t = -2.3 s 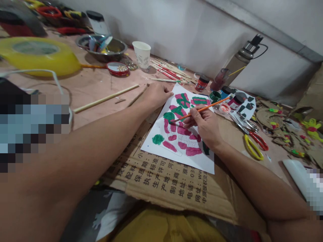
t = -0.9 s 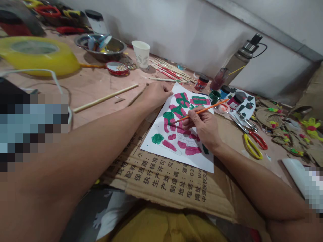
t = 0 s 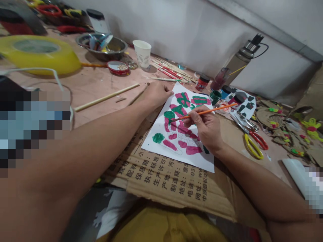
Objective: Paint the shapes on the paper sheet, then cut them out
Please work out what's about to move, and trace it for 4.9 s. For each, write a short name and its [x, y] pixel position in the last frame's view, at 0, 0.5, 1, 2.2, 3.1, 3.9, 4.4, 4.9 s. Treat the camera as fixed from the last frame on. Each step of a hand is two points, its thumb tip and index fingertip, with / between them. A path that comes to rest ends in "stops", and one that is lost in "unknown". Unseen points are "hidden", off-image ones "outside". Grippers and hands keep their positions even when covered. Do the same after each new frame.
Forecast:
orange paintbrush: [202, 113] [202, 118] [202, 123] [202, 125] [201, 120] [201, 117] [201, 123] [202, 128]
right hand: [188, 109]/[190, 117] [186, 117]/[186, 125] [183, 123]/[181, 131] [185, 126]/[182, 131] [184, 121]/[182, 125] [185, 118]/[184, 124] [183, 124]/[182, 130] [182, 130]/[179, 134]

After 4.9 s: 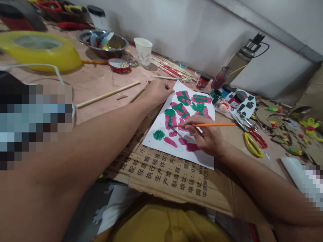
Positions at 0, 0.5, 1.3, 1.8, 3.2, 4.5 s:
orange paintbrush: [203, 125] [203, 126] [205, 127] [205, 129] stops
right hand: [184, 127]/[180, 131] [185, 127]/[182, 132] [186, 128]/[183, 133] [187, 130]/[183, 134] [188, 134]/[182, 137] [192, 133]/[186, 138]

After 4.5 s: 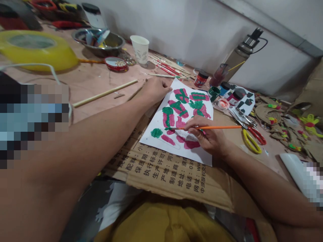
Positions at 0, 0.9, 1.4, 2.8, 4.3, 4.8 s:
orange paintbrush: [203, 128] [203, 128] [203, 130] [209, 127] [209, 126] [210, 124]

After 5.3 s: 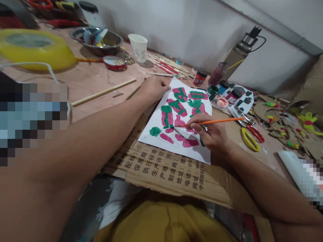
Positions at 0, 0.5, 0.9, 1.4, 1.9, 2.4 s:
orange paintbrush: [207, 122] [206, 125] [202, 126] [202, 129] [202, 129] [208, 126]
right hand: [189, 125]/[185, 129] [188, 129]/[183, 132] [184, 131]/[180, 134] [182, 132]/[178, 135] [182, 133]/[177, 135] [188, 128]/[183, 132]

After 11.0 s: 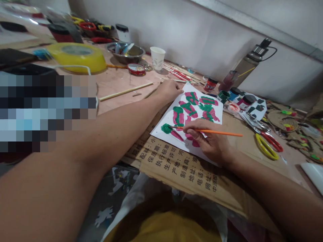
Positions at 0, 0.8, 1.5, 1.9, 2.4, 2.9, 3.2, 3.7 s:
orange paintbrush: [206, 131] [210, 132] [214, 131] [213, 131] [212, 132] [215, 133] [212, 136] [212, 135]
right hand: [186, 130]/[181, 133] [190, 132]/[184, 135] [191, 131]/[187, 135] [190, 131]/[186, 135] [191, 132]/[186, 137] [190, 134]/[184, 137] stops

